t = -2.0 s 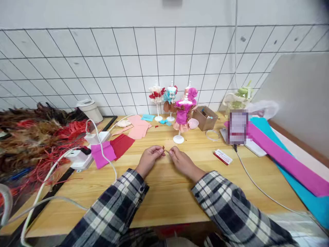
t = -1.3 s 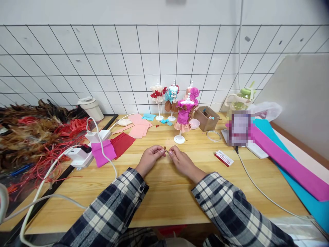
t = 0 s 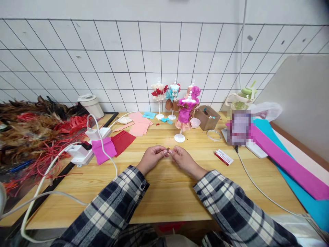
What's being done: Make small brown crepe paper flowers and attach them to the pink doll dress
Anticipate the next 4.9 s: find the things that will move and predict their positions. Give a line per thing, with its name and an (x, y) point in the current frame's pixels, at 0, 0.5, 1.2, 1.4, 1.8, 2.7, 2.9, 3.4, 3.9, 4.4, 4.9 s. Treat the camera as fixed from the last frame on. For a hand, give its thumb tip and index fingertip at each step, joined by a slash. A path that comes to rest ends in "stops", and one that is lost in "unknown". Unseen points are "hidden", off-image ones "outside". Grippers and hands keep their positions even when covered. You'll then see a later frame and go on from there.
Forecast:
left hand: (169, 152)/(168, 153) (169, 152)/(169, 153) (168, 148)/(171, 146) (167, 148)/(171, 146) (169, 153)/(169, 153) (168, 154)/(169, 154) (165, 150)/(165, 151) stops

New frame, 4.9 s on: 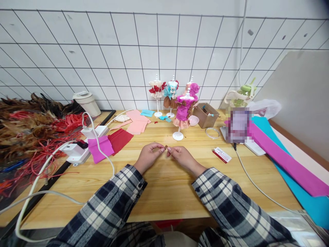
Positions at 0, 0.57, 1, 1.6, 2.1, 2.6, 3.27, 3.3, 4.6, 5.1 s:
right hand: (168, 147)/(168, 156) (170, 146)/(169, 153) (172, 147)/(170, 145) (168, 150)/(168, 151) (168, 150)/(169, 151) (169, 148)/(170, 148) (170, 147)/(171, 148) (170, 147)/(171, 148) (167, 151)/(169, 151) (167, 149)/(169, 150)

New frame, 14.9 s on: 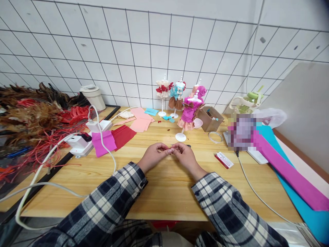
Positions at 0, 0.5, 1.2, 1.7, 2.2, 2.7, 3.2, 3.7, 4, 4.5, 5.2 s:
small brown crepe paper flower: (171, 150) (170, 148) (171, 150) (170, 149) (176, 142) (185, 134) (181, 138) (172, 142) (169, 124) (172, 122) (171, 121)
mini mannequin with magenta-pink dress: (188, 115) (188, 115) (188, 115) (188, 115) (188, 115) (189, 112) (175, 116) (164, 124) (166, 123) (170, 124) (171, 125)
left hand: (171, 150)/(169, 151) (171, 151)/(169, 151) (170, 153)/(169, 153) (170, 151)/(168, 152) (169, 146)/(168, 140) (187, 133)/(186, 125) (175, 134)/(175, 138) (165, 142)/(166, 144) (167, 142)/(169, 146) (169, 142)/(171, 146) (170, 143)/(171, 145)
right hand: (171, 149)/(171, 150) (172, 149)/(172, 149) (173, 148)/(171, 151) (172, 151)/(171, 151) (178, 142)/(178, 142) (188, 136)/(187, 135) (185, 139)/(184, 138) (176, 143)/(176, 142) (172, 125)/(173, 124) (174, 122)/(174, 123) (175, 122)/(176, 123)

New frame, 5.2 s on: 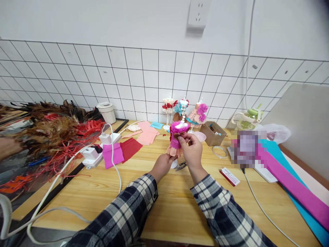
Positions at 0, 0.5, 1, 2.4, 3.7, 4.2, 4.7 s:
mini mannequin with magenta-pink dress: (176, 139) (176, 138) (176, 139) (183, 130) stops
left hand: (175, 156)/(176, 158) (175, 156)/(176, 159) (175, 156)/(176, 158) (181, 146)/(180, 141) (165, 150)/(162, 142) stops
right hand: (180, 137)/(181, 138) (182, 139)/(184, 139) (183, 144)/(179, 140) (199, 201)/(193, 181) unknown

